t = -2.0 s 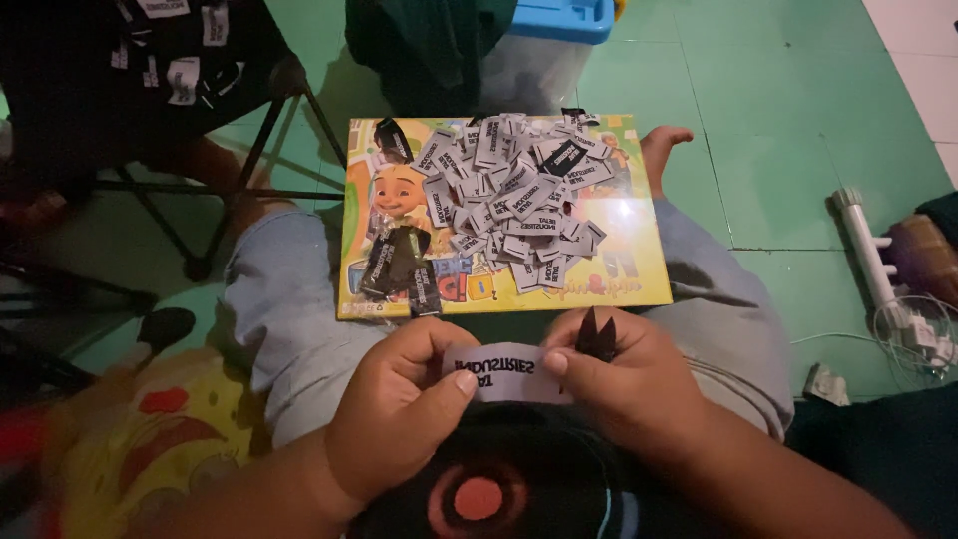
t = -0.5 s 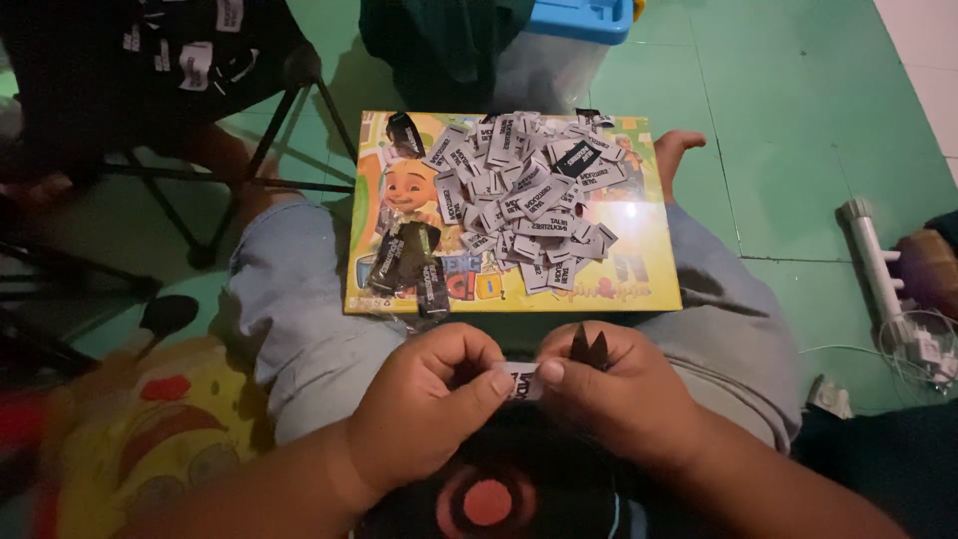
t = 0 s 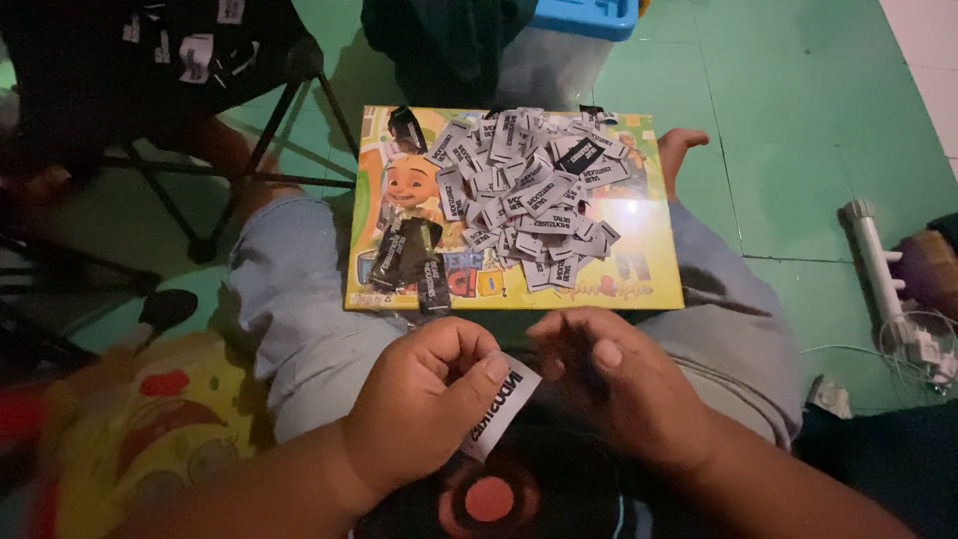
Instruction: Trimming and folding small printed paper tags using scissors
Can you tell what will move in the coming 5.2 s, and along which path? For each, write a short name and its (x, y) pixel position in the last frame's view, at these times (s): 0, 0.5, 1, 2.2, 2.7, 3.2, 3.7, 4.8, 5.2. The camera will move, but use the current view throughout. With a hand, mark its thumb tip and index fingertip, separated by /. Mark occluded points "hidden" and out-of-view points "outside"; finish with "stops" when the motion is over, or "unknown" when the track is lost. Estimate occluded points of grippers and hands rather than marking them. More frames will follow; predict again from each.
small black thread snips: (576, 364) (540, 374) (539, 378) (539, 376) (537, 374) (552, 376) (630, 315) (541, 342) (556, 314)
white printed tag: (501, 404) (505, 420) (505, 417) (506, 417) (507, 416) (506, 414) (534, 340) (523, 385) (500, 340)
left hand: (500, 362)/(495, 374) (507, 382)/(507, 387) (511, 380)/(514, 386) (513, 384)/(518, 384) (513, 381)/(518, 391) (513, 376)/(517, 379) (504, 358)/(506, 365) (509, 378)/(518, 395) (476, 338)/(489, 334)
right hand: (606, 347)/(536, 337) (542, 394)/(525, 364) (538, 398)/(524, 364) (536, 395)/(525, 363) (533, 390)/(519, 366) (532, 410)/(534, 365) (593, 318)/(603, 334) (545, 373)/(493, 346) (519, 335)/(525, 341)

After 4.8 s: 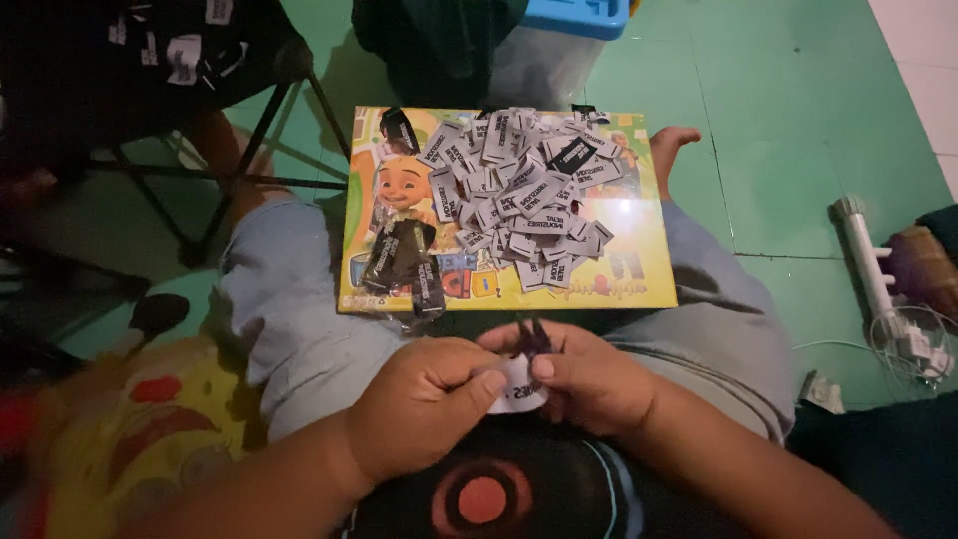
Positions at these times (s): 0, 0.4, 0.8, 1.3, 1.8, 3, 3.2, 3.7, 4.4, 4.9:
small black thread snips: (534, 341) (550, 313) (567, 261) (518, 311) (581, 197) (682, 311) stops
white printed tag: (516, 385) (494, 340) (458, 308) (479, 345) (528, 211) (545, 215) stops
black-and-white printed tag: (425, 287) (425, 287) (425, 287) (425, 287) (425, 287) (425, 287) (425, 287) (425, 287) (401, 253) (359, 242)
left hand: (502, 378)/(511, 394) (470, 338)/(483, 334) (426, 310)/(438, 309) (451, 339)/(458, 338) (429, 330)/(430, 326) (421, 317)/(423, 305) (416, 311)/(412, 309) (405, 318)/(400, 312) (388, 256)/(388, 243) (349, 235)/(359, 246)
right hand: (538, 373)/(487, 346) (513, 335)/(519, 340) (528, 274)/(528, 278) (486, 346)/(491, 337) (547, 204)/(553, 210) (683, 297)/(649, 298) stops

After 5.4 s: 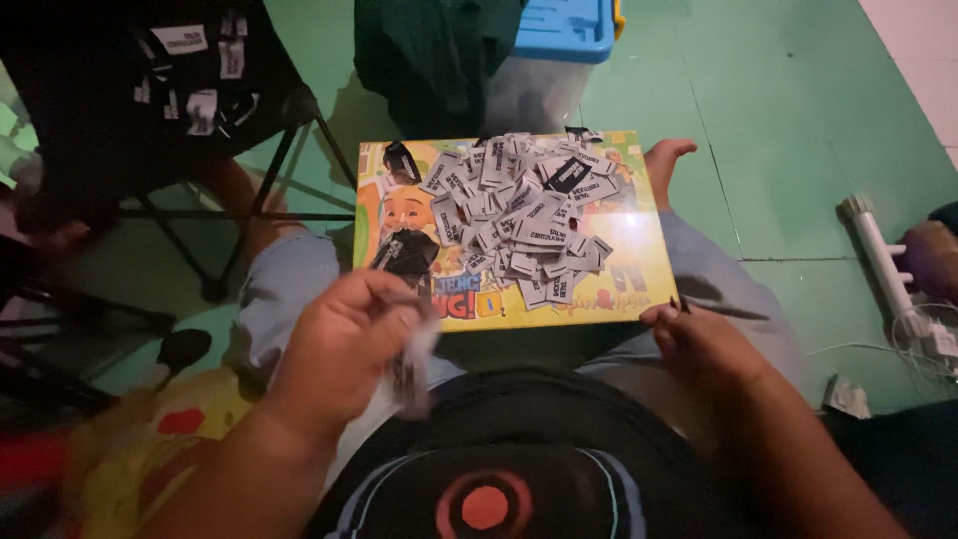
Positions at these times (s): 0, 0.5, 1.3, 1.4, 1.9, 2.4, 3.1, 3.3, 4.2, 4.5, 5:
small black thread snips: (677, 308) (592, 378) (633, 338) (629, 337) (585, 370) (578, 364) (531, 379) (528, 385) (541, 389) stops
black-and-white printed tag: (415, 359) (502, 465) (520, 373) (517, 372) (492, 392) (491, 376) (468, 389) stops
left hand: (416, 316)/(419, 295) (522, 417)/(514, 418) (486, 386)/(478, 376) (484, 387)/(476, 376) (506, 393)/(507, 378) (509, 380)/(506, 381) (501, 385)/(507, 392) (492, 376)/(502, 383) (498, 383)/(501, 380) (504, 386)/(505, 382) (504, 390)/(510, 390)
right hand: (665, 317)/(648, 321) (546, 424)/(538, 404) (583, 351)/(592, 367) (583, 354)/(587, 363) (544, 396)/(536, 377) (526, 385)/(534, 398) (549, 388)/(518, 381) (536, 413)/(508, 361) (550, 410)/(538, 379) (544, 407)/(530, 378) (542, 410)/(530, 384)

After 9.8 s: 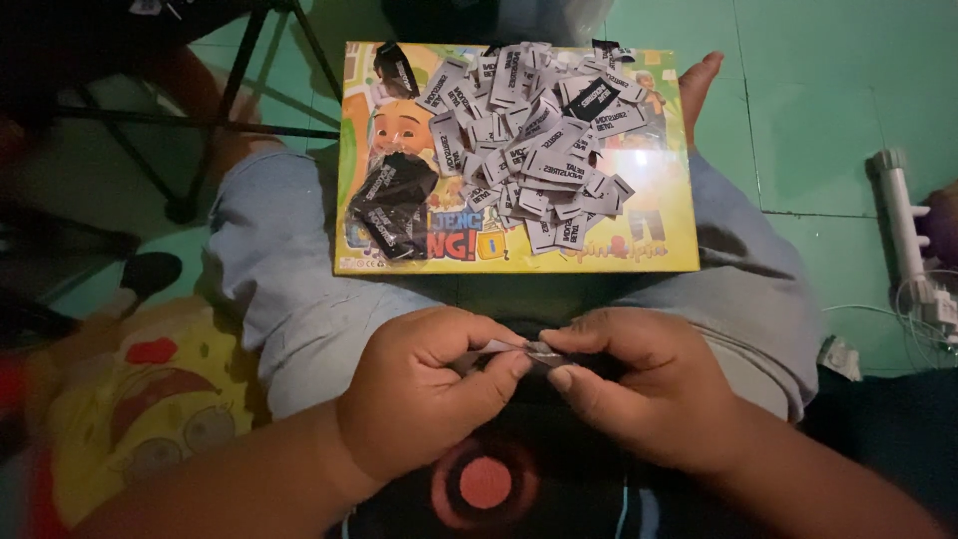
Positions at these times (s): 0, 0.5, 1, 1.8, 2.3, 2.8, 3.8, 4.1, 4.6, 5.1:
black-and-white printed tag: (493, 352) (496, 351) (497, 350) (495, 352) (489, 355) (490, 355) (492, 355) (505, 360) (513, 367) (516, 370)

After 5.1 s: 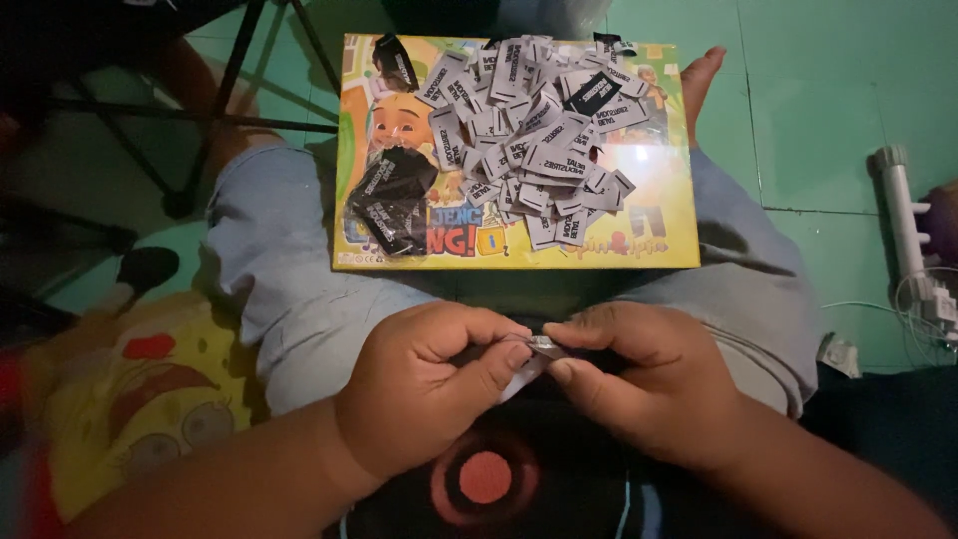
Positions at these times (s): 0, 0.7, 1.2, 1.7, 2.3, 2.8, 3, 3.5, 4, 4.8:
small black thread snips: (555, 349) (556, 349) (554, 347) (555, 350) (554, 350) (554, 351) (554, 350) (554, 346) (576, 330) (552, 348)
right hand: (558, 372)/(554, 335) (555, 372)/(547, 335) (556, 370)/(550, 331) (556, 374)/(548, 337) (556, 371)/(548, 334) (554, 374)/(546, 337) (557, 371)/(549, 334) (556, 367)/(551, 332) (576, 353)/(570, 318) (553, 367)/(544, 332)

